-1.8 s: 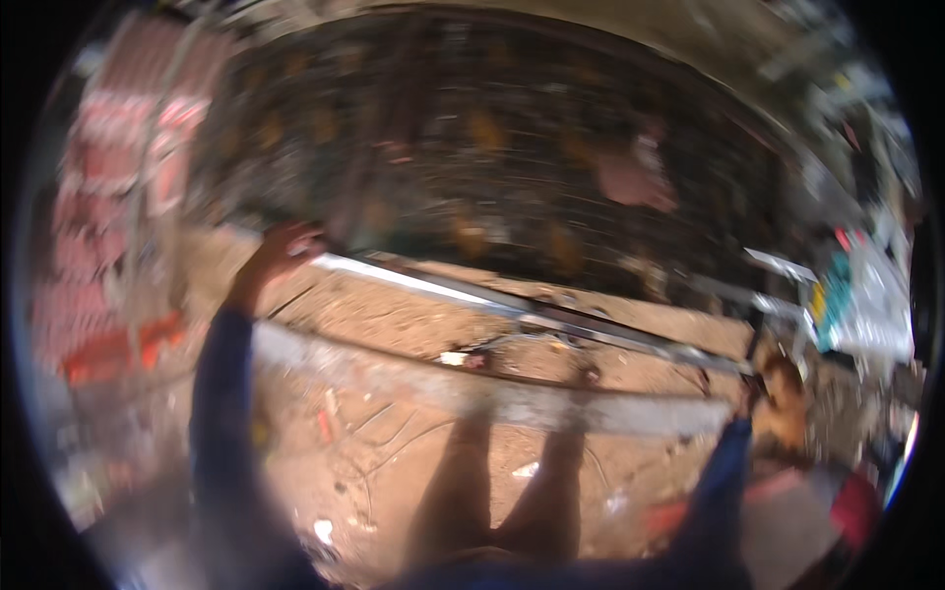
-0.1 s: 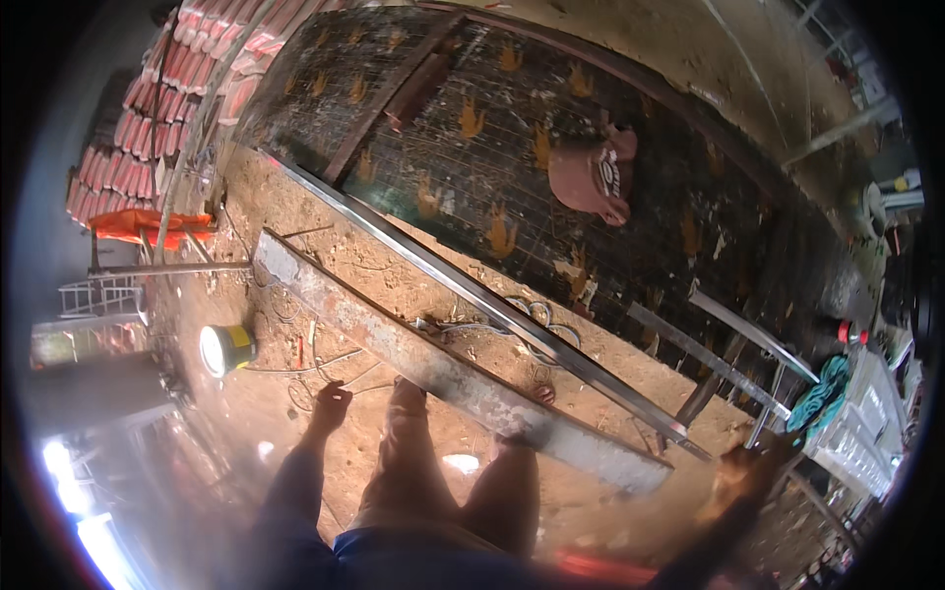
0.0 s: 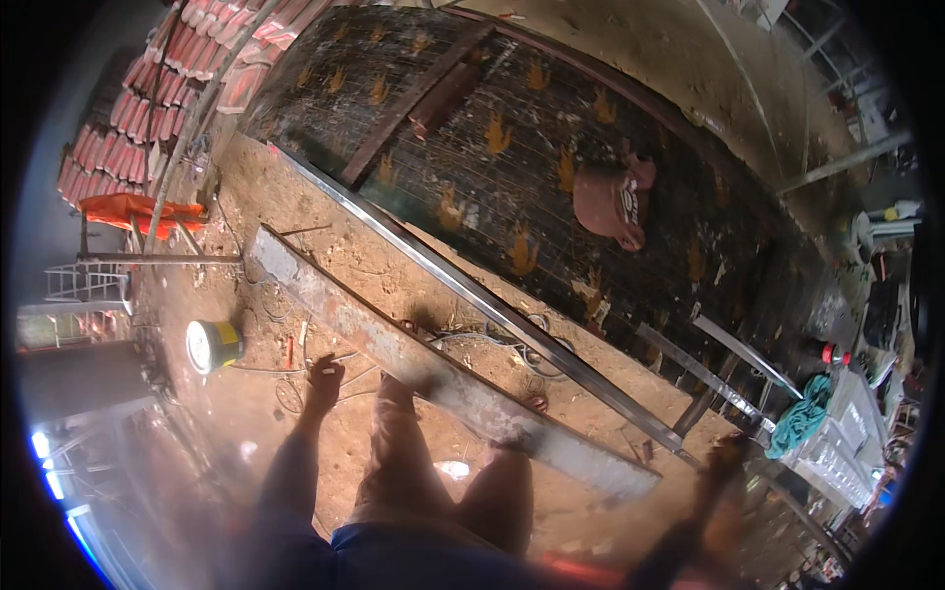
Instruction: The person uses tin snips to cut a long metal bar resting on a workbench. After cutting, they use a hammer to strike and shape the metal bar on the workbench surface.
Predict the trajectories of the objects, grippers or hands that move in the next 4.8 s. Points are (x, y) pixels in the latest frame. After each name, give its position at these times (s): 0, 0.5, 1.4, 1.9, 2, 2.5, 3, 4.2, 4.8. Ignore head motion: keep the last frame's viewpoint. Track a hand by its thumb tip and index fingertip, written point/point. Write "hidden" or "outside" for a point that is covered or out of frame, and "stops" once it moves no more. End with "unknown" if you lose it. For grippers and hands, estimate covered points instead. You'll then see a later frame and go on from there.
long shiny metal bar: (480, 298) (480, 298) (480, 298) (480, 298) (480, 298) (472, 276) (453, 269) (446, 259) (437, 254)
yellow-handled tin snips: hidden (426, 266) (302, 263) (316, 217) (318, 193) (360, 180) (367, 186) (375, 153) (395, 174)
left hand: (343, 363)/(335, 353) (340, 183)/(353, 188) (306, 210)/(303, 218) (308, 188)/(322, 188) (302, 194)/(321, 193) (344, 189)/(349, 176) stops
right hand: (724, 447)/(753, 434) (388, 311)/(418, 248) (271, 275)/(309, 258) (269, 199)/(306, 168) (279, 180)/(327, 154) (319, 165)/(388, 129) (330, 173)/(392, 138) (349, 156)/(386, 102) (355, 167)/(418, 118)

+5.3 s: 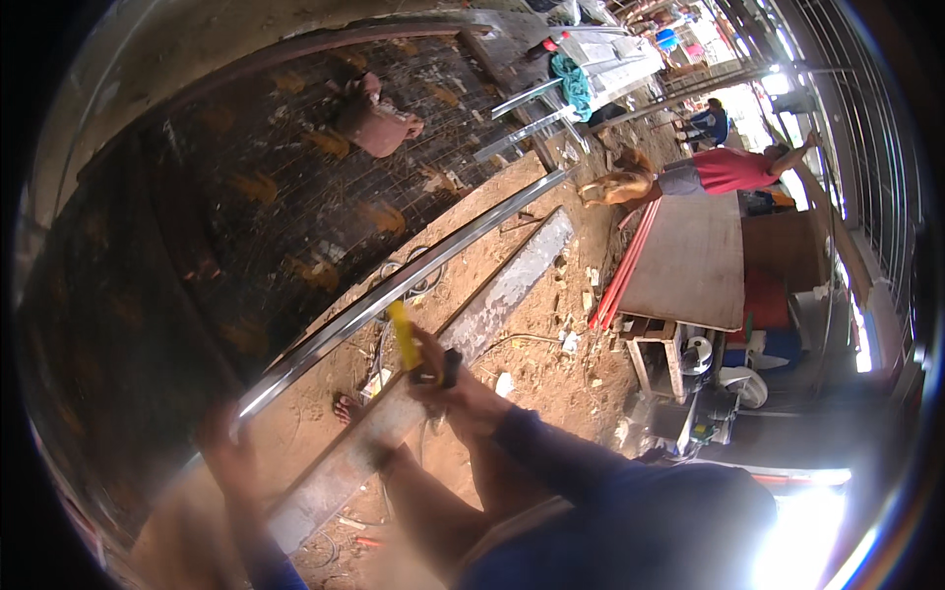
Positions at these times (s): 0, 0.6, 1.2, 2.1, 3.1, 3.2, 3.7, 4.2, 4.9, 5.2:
long shiny metal bar: (381, 298) (416, 266) (485, 216) (484, 220) (478, 223) (477, 223) (479, 221) stops
yellow-handled tin snips: (416, 351) (590, 238) (416, 174) (432, 170) stops
left hand: (242, 420)/(229, 406) (222, 435)/(204, 410) (448, 274)/(429, 244) (404, 288)/(401, 261) (386, 300)/(392, 271) (384, 302)/(391, 273) (385, 297)/(393, 272) (381, 299)/(393, 272) (389, 292)/(394, 274) (400, 282)/(405, 264)
right hand: (409, 390)/(409, 319) (578, 223)/(581, 217) (407, 214)/(399, 143) (560, 175)/(559, 172) (548, 178)/(546, 178) (547, 178)/(545, 178) (546, 176)/(544, 177) (547, 177)/(545, 176) (551, 179)/(546, 180) (554, 173)/(551, 173)

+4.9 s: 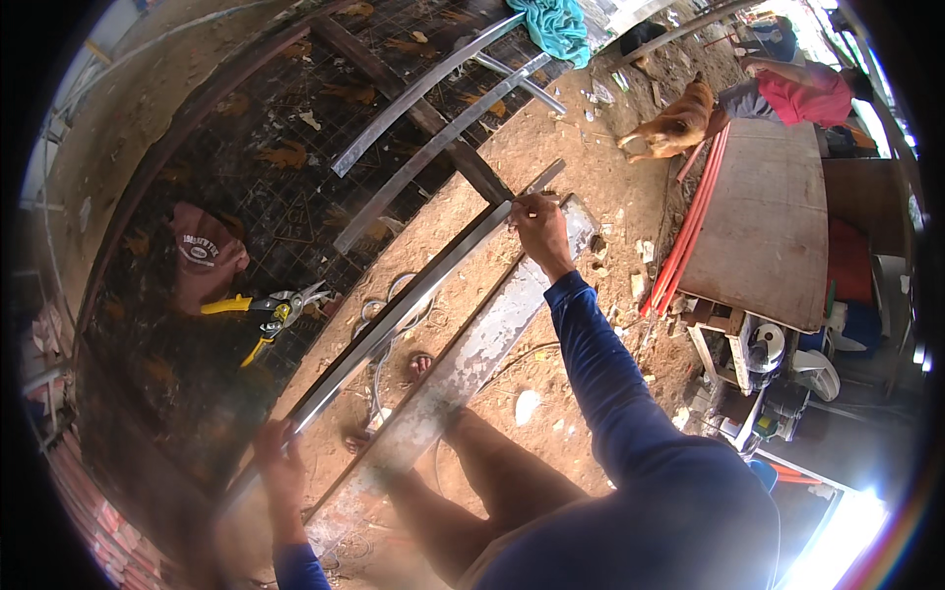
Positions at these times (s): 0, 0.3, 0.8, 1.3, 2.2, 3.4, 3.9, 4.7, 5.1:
long shiny metal bar: (387, 322) (390, 316) (391, 315) (390, 316) (389, 318) (287, 433) (287, 432) (354, 358) (362, 351)
left hand: (290, 437)/(287, 424) (297, 427)/(293, 414) (298, 428)/(294, 409) (302, 428)/(297, 412) (305, 428)/(299, 410) (230, 521)/(206, 506) (225, 514)/(217, 509) (227, 514)/(211, 502) (226, 514)/(209, 501)
right hand: (516, 206)/(513, 205) (520, 194)/(519, 191) (516, 195)/(514, 190) (517, 193)/(515, 189) (519, 187)/(516, 191) (549, 168)/(543, 170) (551, 163)/(547, 163) (536, 181)/(533, 184) (535, 184)/(532, 188)

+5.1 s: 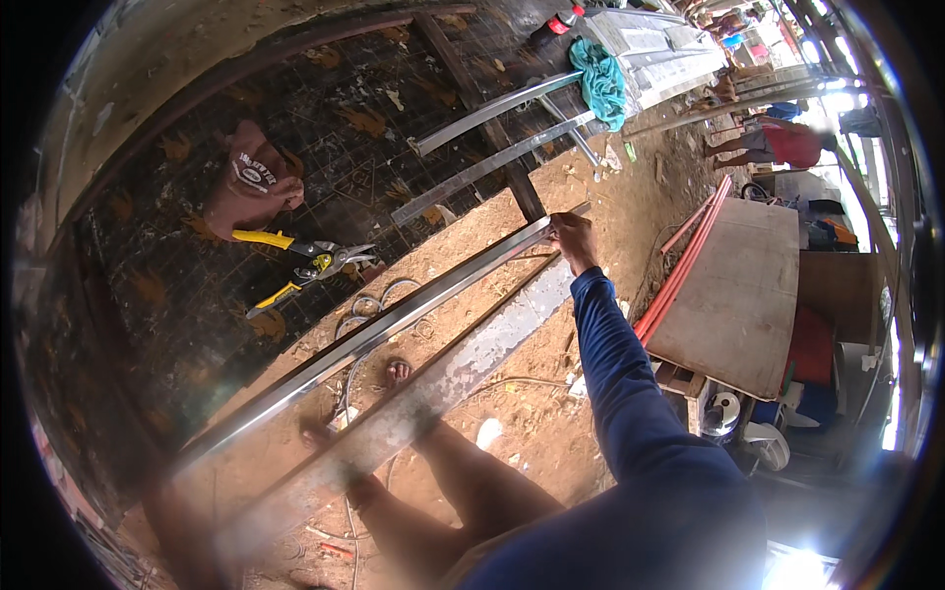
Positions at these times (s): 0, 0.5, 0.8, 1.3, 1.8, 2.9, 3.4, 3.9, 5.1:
long shiny metal bar: (381, 327) (383, 325) (381, 325) (381, 326) (358, 341) (362, 324) (362, 324) (362, 324) (212, 449)
yellow-handled tin snips: (310, 261) (310, 261) (310, 261) (310, 261) (310, 261) (310, 261) (310, 261) (296, 262) (120, 495)
left hand: (171, 489)/(154, 470) (170, 488)/(154, 469) (169, 488)/(153, 470) (171, 489)/(154, 472) (171, 491)/(154, 473) (354, 456)/(334, 436) (352, 528)/(336, 522) (305, 496)/(287, 489) (172, 486)/(160, 471)
right hand: (553, 214)/(548, 217) (554, 216)/(548, 218) (553, 216)/(548, 219) (551, 216)/(546, 219) (554, 216)/(548, 218) (524, 146)/(520, 134) (544, 143)/(546, 129) (320, 276)/(309, 217) (135, 477)/(136, 462)

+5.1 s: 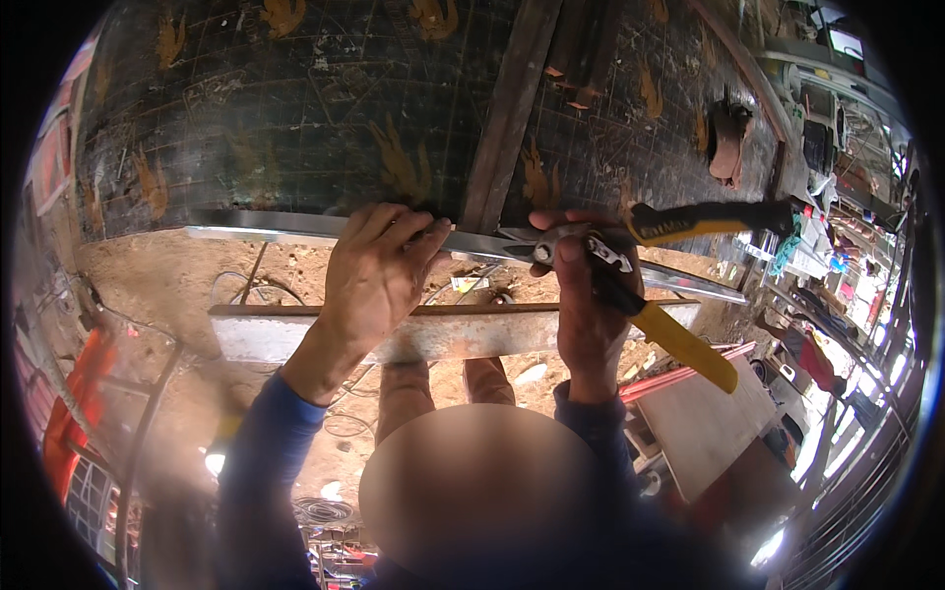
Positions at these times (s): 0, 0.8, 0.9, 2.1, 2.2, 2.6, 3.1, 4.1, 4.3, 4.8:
yellow-handled tin snips: (605, 263) (548, 202) (549, 201) (532, 182) (531, 180) (527, 182) (526, 182) stops
right hand: (567, 237)/(566, 215) (495, 192)/(507, 194) (493, 188)/(505, 193) (480, 177)/(497, 180) (481, 175)/(498, 181) (475, 176)/(498, 185) stops

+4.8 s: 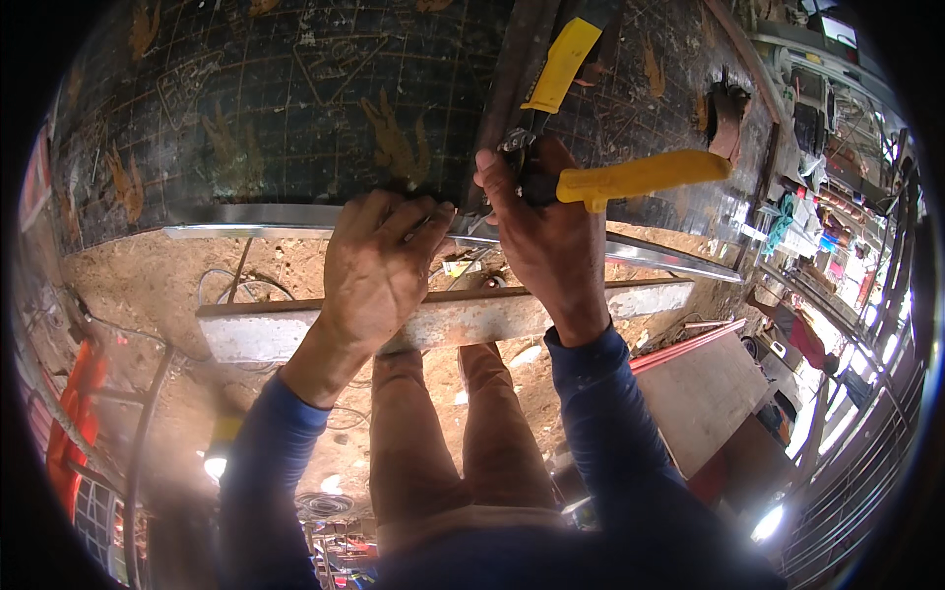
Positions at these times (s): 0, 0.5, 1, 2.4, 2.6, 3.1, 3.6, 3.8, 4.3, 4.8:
long shiny metal bar: (472, 229) (469, 227) (495, 239) (495, 239) (602, 268) (583, 274) hidden hidden hidden outside
yellow-handled tin snips: (534, 165) (548, 199) (575, 358) hidden hidden (568, 448) (776, 511) (788, 571) (771, 572) outside
left hand: (439, 241)/(446, 211) (434, 245)/(441, 211) (482, 363)/(460, 298) (429, 237)/(370, 234) (392, 239)/(386, 181) (372, 235)/(385, 191) unknown
right hand: (482, 163)/(510, 168) (494, 211)/(510, 203) (525, 382)/(525, 352) (556, 465)/(567, 457) (536, 483)/(546, 475) (548, 473)/(565, 458) (729, 538)/(751, 522) outside/(784, 580) outside/(776, 584) outside

